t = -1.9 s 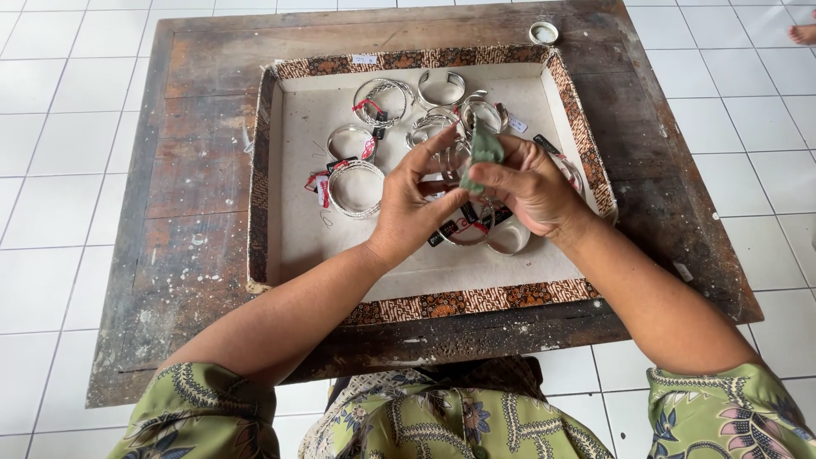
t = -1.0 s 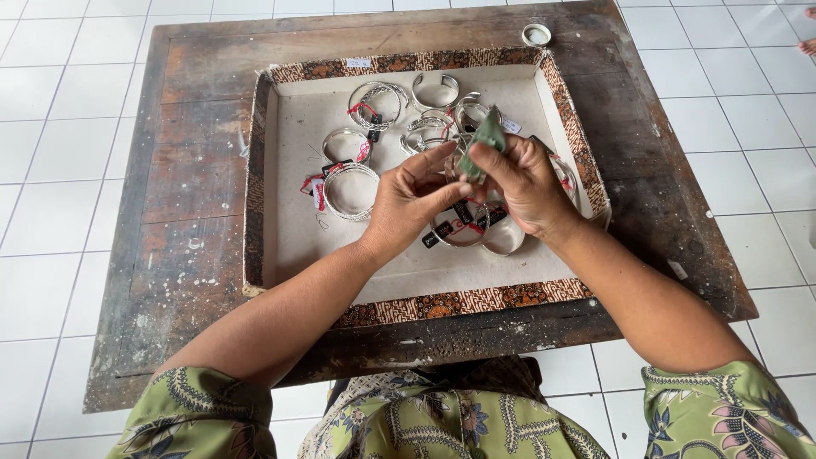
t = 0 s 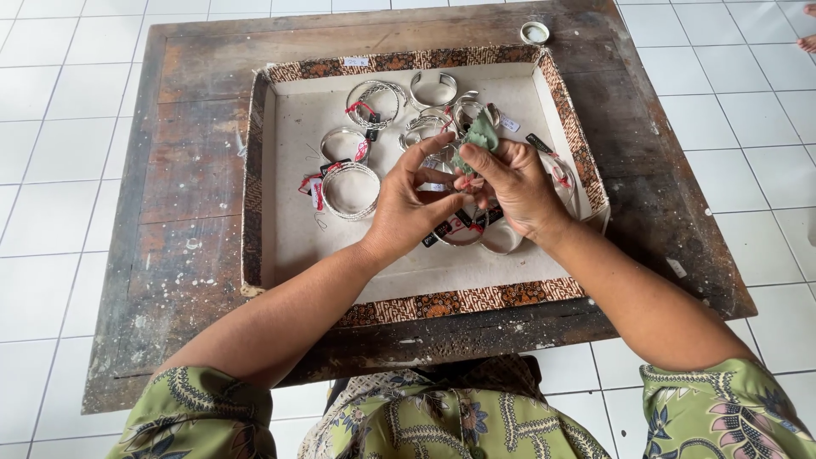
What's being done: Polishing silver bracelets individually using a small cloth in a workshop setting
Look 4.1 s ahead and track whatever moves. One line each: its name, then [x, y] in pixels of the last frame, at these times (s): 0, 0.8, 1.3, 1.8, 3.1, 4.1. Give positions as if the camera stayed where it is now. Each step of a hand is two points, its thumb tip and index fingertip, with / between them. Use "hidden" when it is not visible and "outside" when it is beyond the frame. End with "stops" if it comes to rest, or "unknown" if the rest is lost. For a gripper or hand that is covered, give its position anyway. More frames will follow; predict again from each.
small green polishing cloth: [478, 139] [474, 156] [477, 144] [477, 160] [469, 163] [522, 107]
left hand: [467, 198]/[445, 137] [466, 191]/[438, 127] [463, 180]/[444, 135] [433, 155]/[438, 142] [455, 174]/[460, 174] [457, 181]/[458, 175]
right hand: [464, 145]/[463, 168] [452, 170]/[452, 175] [458, 166]/[452, 173] [457, 179]/[460, 188] [454, 173]/[445, 147] [512, 111]/[499, 107]

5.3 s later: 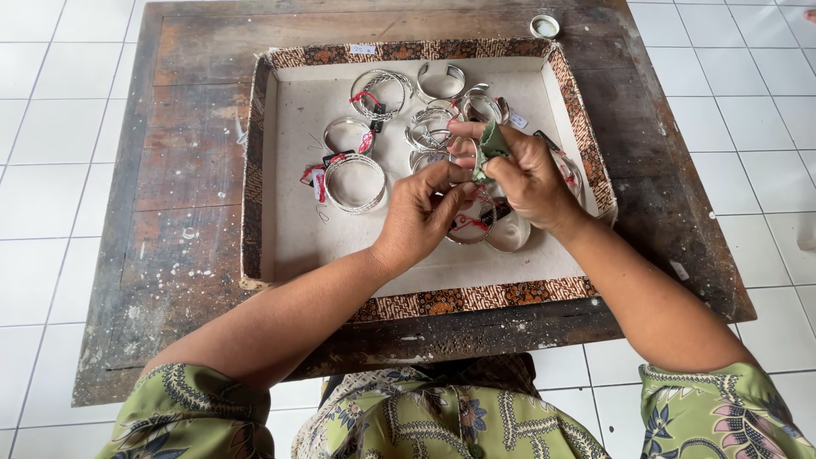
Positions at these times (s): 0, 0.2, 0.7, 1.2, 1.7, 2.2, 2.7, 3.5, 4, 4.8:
small green polishing cloth: [491, 149] [490, 160] [508, 161] [513, 137] [505, 133] [505, 135] [506, 131] [473, 170] [548, 103] [495, 159]
wide silver cuff bracelet: [468, 166] [463, 165] [475, 167] [479, 167] [476, 163] [477, 166] [473, 162] [452, 160] [458, 165] [470, 177]
left hand: [470, 185]/[473, 183] [471, 186]/[472, 182] [481, 195]/[481, 191] [472, 185]/[474, 187] [467, 180]/[470, 182] [478, 188]/[466, 182] [479, 193]/[461, 179] [477, 196]/[451, 127] [483, 199]/[449, 119] [482, 203]/[466, 160]
right hand: [481, 168]/[458, 130] [481, 184]/[449, 134] [493, 185]/[467, 151] [497, 139]/[479, 123] [494, 136]/[476, 118] [489, 141]/[475, 126] [486, 142]/[481, 130] [461, 187]/[456, 174] [534, 94]/[521, 84] [471, 155]/[493, 162]

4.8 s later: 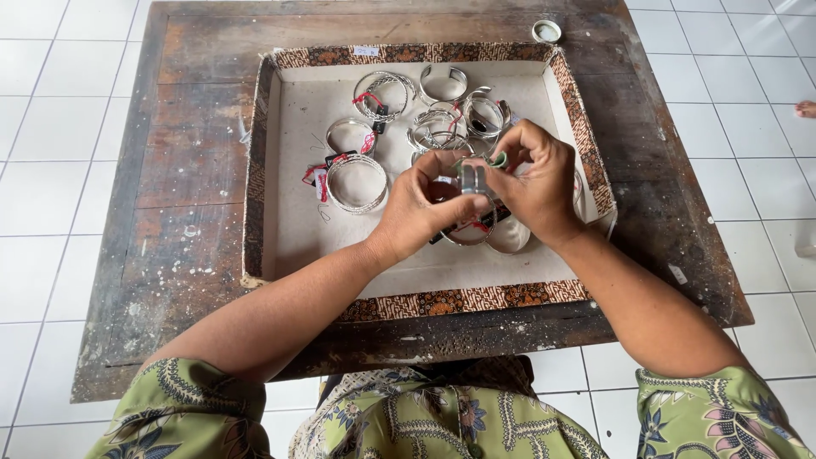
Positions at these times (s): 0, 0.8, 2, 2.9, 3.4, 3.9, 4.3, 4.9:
small green polishing cloth: [498, 161] hidden [519, 160] [517, 159] [503, 162] [468, 170] [492, 166] [489, 165]
wide silver cuff bracelet: [473, 179] [417, 143] [425, 128] [433, 117] stops
narrow patterned silver bracelet: [483, 115] [493, 116] hidden [472, 138] [456, 142] [460, 156] [475, 177] [478, 174]
left hand: [485, 204]/[469, 161] [443, 160]/[395, 111] [439, 159]/[394, 103] [466, 173]/[453, 122] [452, 167]/[455, 169] [460, 180]/[468, 179] [478, 190]/[481, 184] [479, 188]/[474, 185]
right hand: [474, 156]/[497, 164] [497, 141]/[484, 135] [527, 143]/[511, 131] [497, 140]/[482, 115] [482, 153]/[472, 133] [467, 173]/[461, 134] [490, 141]/[483, 142] [487, 144]/[476, 142]

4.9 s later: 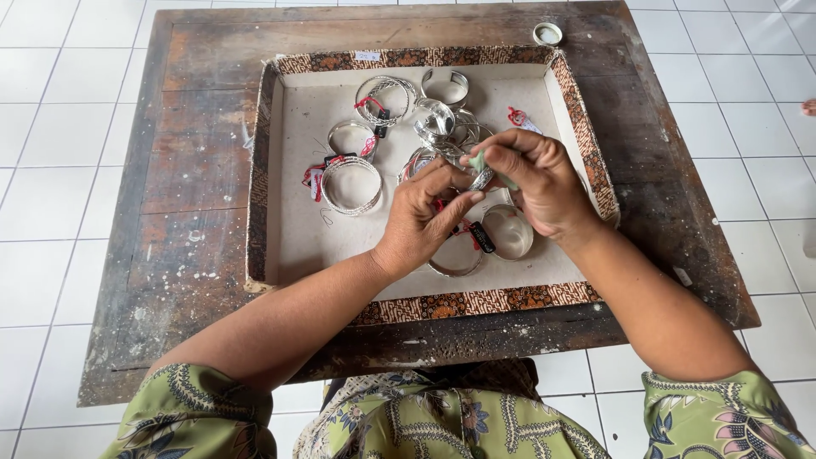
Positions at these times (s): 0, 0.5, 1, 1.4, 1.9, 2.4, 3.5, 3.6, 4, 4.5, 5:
small green polishing cloth: [491, 167] [482, 145] [504, 165] [492, 149] [488, 142] [473, 169] [471, 174] [466, 177] [473, 168] [492, 150] [472, 163]
narrow patterned silver bracelet: [479, 177] [469, 166] [484, 178] [468, 157] [479, 168] [466, 176] [464, 168] [460, 168] [461, 160] [458, 161] [465, 178]
left hand: [481, 191]/[476, 188] [466, 180]/[471, 179] [481, 200]/[479, 201] [468, 180]/[469, 179] [489, 195]/[485, 197] [471, 183]/[477, 185] [481, 198]/[452, 125] [476, 192]/[454, 124] [478, 186]/[461, 123] [477, 181]/[459, 122] [487, 193]/[471, 139]
right hand: [489, 146]/[477, 145] [491, 156]/[480, 147] [496, 159]/[486, 151] [498, 143]/[498, 137] [486, 144]/[492, 141] [470, 166]/[473, 161] [471, 171]/[472, 155] [472, 173]/[473, 161] [474, 169]/[486, 156] [499, 144]/[496, 128] [478, 163]/[489, 151]

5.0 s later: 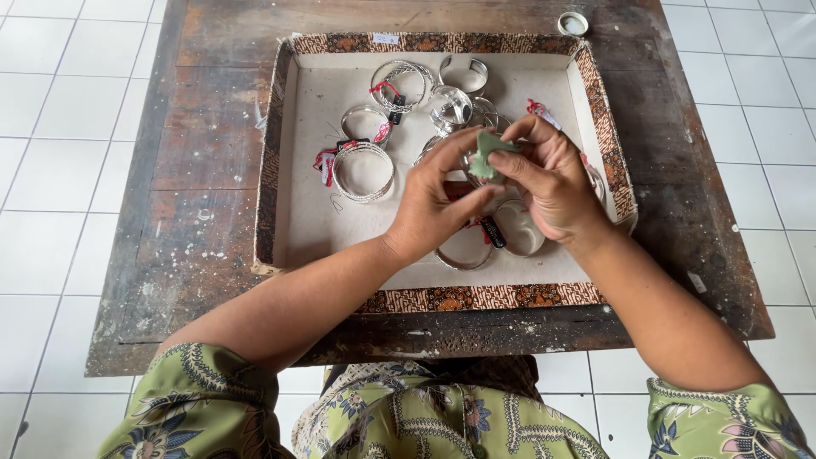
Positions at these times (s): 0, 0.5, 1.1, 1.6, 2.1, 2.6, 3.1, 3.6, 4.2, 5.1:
small green polishing cloth: [487, 154] [488, 155] [496, 134] [497, 140] [484, 150] [497, 137] [513, 123] [485, 143] [487, 146] [490, 147]
narrow patterned silver bracelet: [479, 170] [467, 146] [482, 164] [459, 136] [469, 167] [480, 150] [496, 156] [485, 168] [505, 149] [507, 148]
left hand: [501, 186]/[488, 129] [484, 176]/[472, 111] [496, 192]/[479, 107] [476, 150]/[456, 91] [495, 178]/[489, 124] [493, 179]/[473, 103] [475, 159]/[487, 153] [481, 166]/[493, 171] [498, 194]/[502, 193] [504, 200]/[507, 194]
right hand: [493, 154]/[506, 142] [492, 159]/[504, 146] [500, 138]/[506, 139] [510, 138]/[511, 129] [483, 145]/[493, 137] [505, 140]/[504, 126] [528, 117]/[508, 106] [497, 142]/[480, 126] [478, 156]/[474, 163] [478, 151]/[482, 165]

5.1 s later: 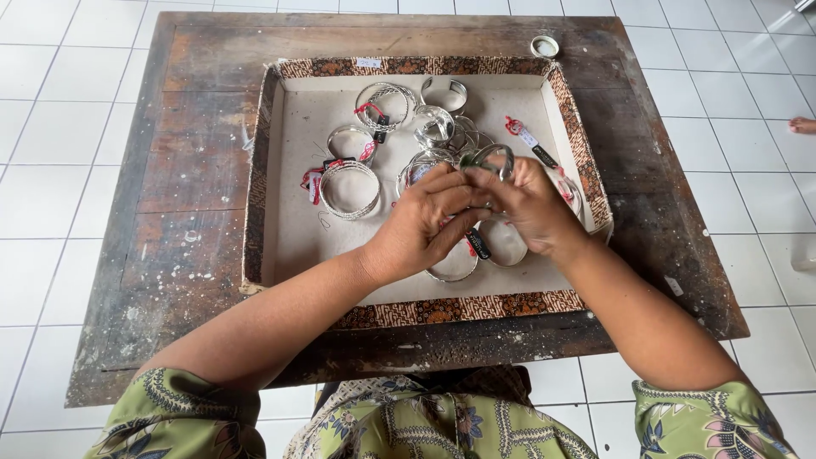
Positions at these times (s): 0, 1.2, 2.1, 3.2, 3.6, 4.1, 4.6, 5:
small green polishing cloth: [474, 163] [498, 152] [486, 173] [527, 123] [480, 155] [484, 156] [448, 179] [504, 133]
narrow patterned silver bracelet: [491, 163] [492, 169] [468, 204] [459, 150] [467, 171] [473, 171] [446, 187] [476, 165]
left hand: [490, 212]/[493, 207] [504, 208]/[506, 205] [480, 193]/[485, 207] [459, 176]/[462, 176] [469, 190]/[469, 187] [472, 193]/[473, 189] [455, 185]/[459, 185] [467, 189]/[467, 187]
right hand: [464, 167]/[468, 179] [487, 155]/[479, 156] [490, 170]/[473, 151] [522, 127]/[510, 111] [479, 154]/[480, 140] [489, 152]/[485, 146] [466, 178]/[455, 171] [509, 132]/[514, 124]

